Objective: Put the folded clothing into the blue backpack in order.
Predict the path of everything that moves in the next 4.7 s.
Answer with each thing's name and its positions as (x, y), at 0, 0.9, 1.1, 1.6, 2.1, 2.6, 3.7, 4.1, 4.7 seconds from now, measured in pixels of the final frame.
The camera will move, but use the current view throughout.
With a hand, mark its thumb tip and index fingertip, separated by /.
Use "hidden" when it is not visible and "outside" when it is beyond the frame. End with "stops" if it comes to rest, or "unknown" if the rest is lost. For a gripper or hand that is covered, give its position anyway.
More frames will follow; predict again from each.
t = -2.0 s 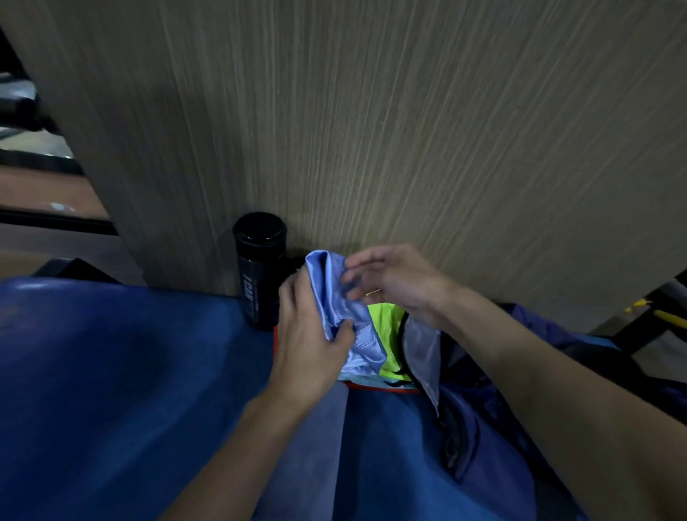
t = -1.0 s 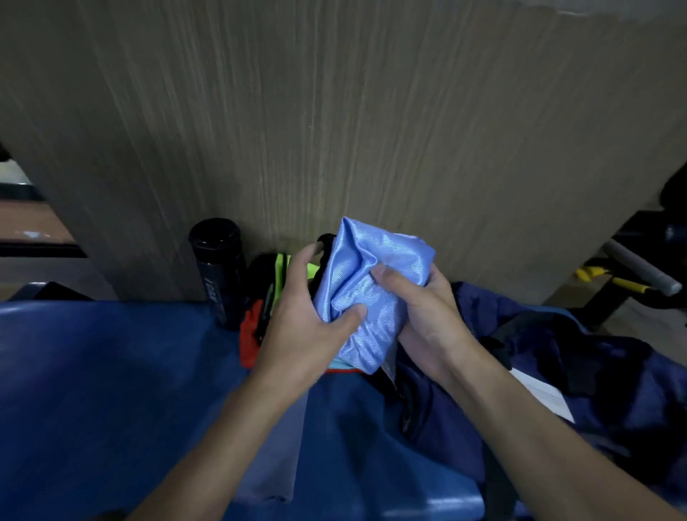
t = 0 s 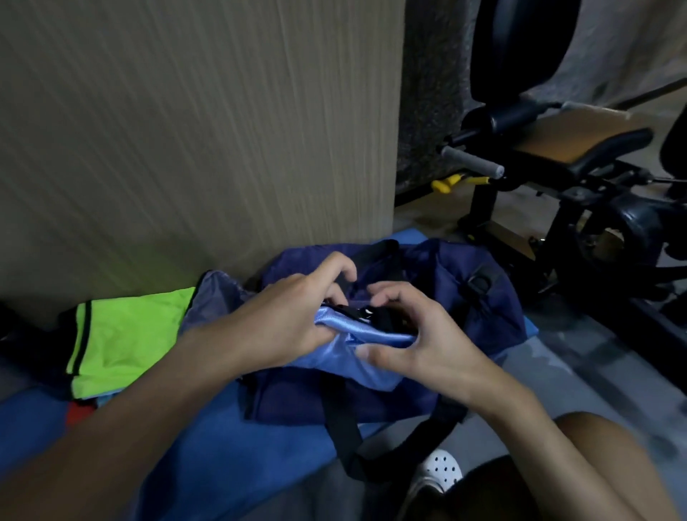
periwinkle satin garment: (356, 346) (432, 345) (431, 350) (431, 349) (394, 327) (365, 296) (347, 300) stops
navy blue duffel bag: (392, 328) (377, 333) (377, 336) (373, 335) (378, 332) stops
left hand: (336, 326)/(355, 284) (371, 333)/(376, 305) (369, 345)/(374, 341) (367, 344)/(375, 312) (373, 242)/(379, 228) (370, 234)/(376, 213) (377, 270)/(378, 212) (374, 273)/(378, 212) (369, 262)/(374, 218)
right hand: (357, 352)/(367, 306) (445, 332)/(453, 307) (446, 333)/(463, 300) (445, 331)/(463, 294) (410, 311)/(419, 300) (371, 281)/(381, 283) (340, 310)/(359, 273) (341, 315)/(352, 269) (345, 313)/(354, 276)

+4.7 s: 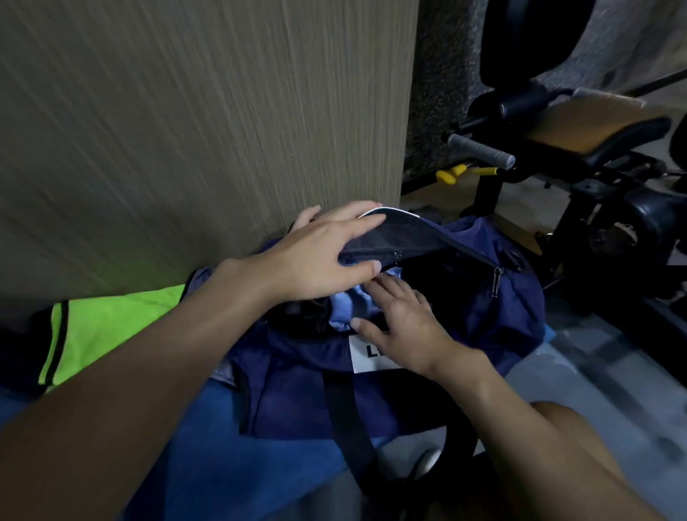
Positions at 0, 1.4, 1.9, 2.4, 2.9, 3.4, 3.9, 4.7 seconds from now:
neon green garment: (105, 328) (137, 341) (131, 342) (120, 343) (67, 358) (81, 351) (63, 353) (392, 349)
navy blue duffel bag: (386, 333) (376, 314) stops
left hand: (379, 263)/(384, 212) (110, 360)/(118, 336) (102, 361)/(116, 330) (107, 360)/(106, 332) (29, 334)/(49, 313) (81, 365)/(43, 317) (20, 366)/outside (372, 319)/(337, 275)
right hand: (350, 317)/(358, 276) (187, 308)/(204, 283) (176, 308)/(189, 305) (168, 309)/(161, 276) (41, 310)/(68, 280) (83, 321)/(128, 294) (80, 308)/(120, 273) (464, 310)/(465, 299)

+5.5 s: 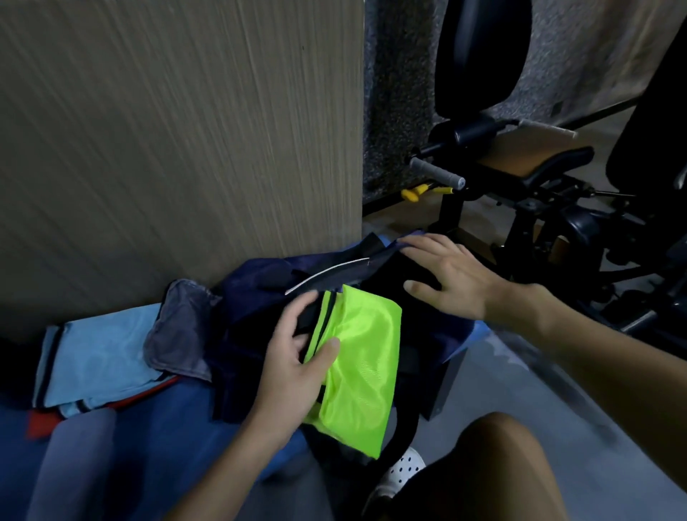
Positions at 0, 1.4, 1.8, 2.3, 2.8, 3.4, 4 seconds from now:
neon green garment: (356, 365) (371, 295) (379, 290) (379, 289) stops
left hand: (335, 341)/(321, 294) (350, 273)/(345, 259) (365, 261)/(355, 251) (391, 299)/(391, 266) (377, 312)/(383, 284) (381, 314)/(381, 296) (381, 313)/(378, 285)
right hand: (403, 282)/(399, 246) (388, 284)/(378, 220) (388, 286)/(378, 223) (392, 289)/(382, 227) (396, 286)/(385, 225) (397, 288)/(387, 227) (391, 295)/(383, 232)

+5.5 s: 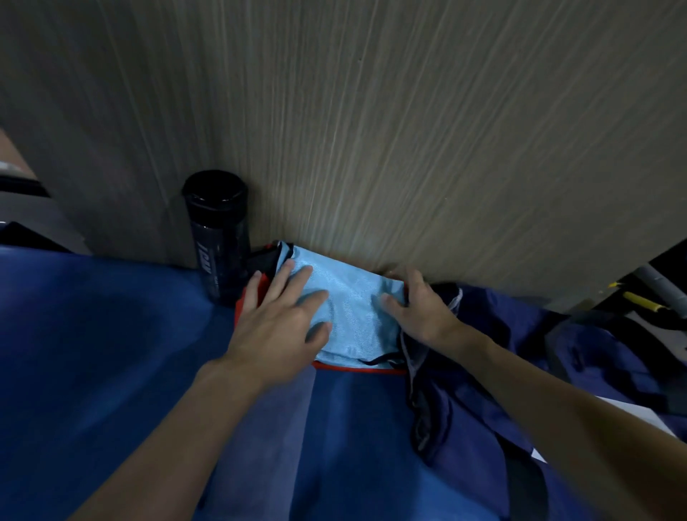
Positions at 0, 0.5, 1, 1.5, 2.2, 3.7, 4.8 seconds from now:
light blue garment with black trim: (346, 309) (344, 309) (351, 304) (313, 293) (327, 274) outside outside
left hand: (328, 318)/(327, 286) (328, 315)/(327, 285) (324, 298)/(326, 267) (312, 310)/(288, 243) (323, 268)/(274, 230) outside outside
right hand: (380, 297)/(394, 279) (377, 293)/(387, 296) (375, 270)/(374, 258) (331, 249)/(328, 239) (334, 240)/(334, 229) outside outside

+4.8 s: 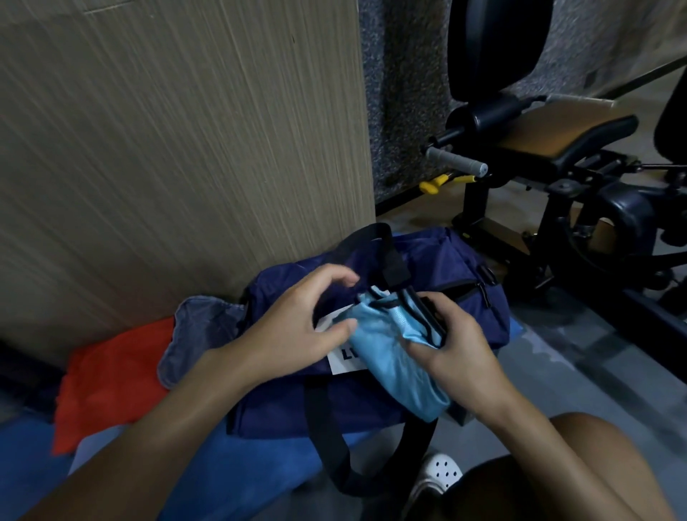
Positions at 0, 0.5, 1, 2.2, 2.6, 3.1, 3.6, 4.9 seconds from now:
light blue garment with black trim: (395, 349) (401, 351) (390, 352) (298, 297) (295, 302) (294, 285) (292, 293) (279, 327)
navy blue duffel bag: (370, 333) (370, 333) (365, 332) (363, 326) (368, 333) (363, 330) (362, 328) (321, 323)
left hand: (355, 323)/(360, 284) (324, 366)/(338, 345) (321, 364)/(333, 326) (271, 243)/(288, 214) (269, 291)/(278, 237) (260, 286)/(271, 222) (251, 292)/(265, 227) (86, 396)/(99, 371)
right hand: (402, 339)/(402, 299) (419, 326)/(424, 292) (405, 326)/(413, 291) (301, 276)/(313, 279) (293, 306)/(307, 288) (277, 305)/(285, 274) (282, 312)/(294, 276) (121, 408)/(122, 391)

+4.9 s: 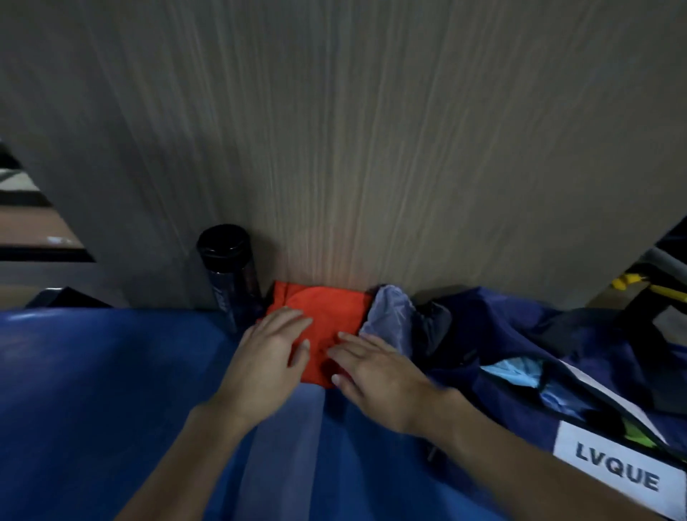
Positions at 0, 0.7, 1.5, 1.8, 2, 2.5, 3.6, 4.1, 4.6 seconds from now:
red garment: (322, 328) (340, 337) (340, 337) (342, 333) (337, 331) (317, 332) (311, 305) (458, 342) (591, 449)
left hand: (305, 341)/(309, 318) (318, 341)/(317, 305) (324, 338)/(316, 306) (321, 340)/(316, 306) (319, 322)/(316, 297) (308, 333)/(292, 277) (281, 324)/(281, 266) (486, 302)/(440, 285) (589, 392)/(575, 373)
right hand: (334, 371)/(325, 350) (381, 319)/(406, 307) (380, 327)/(388, 318) (369, 297)/(373, 290) (343, 293)/(347, 291) (338, 288)/(327, 280) (304, 287)/(324, 274) (469, 318)/(482, 280) (682, 459)/(668, 457)

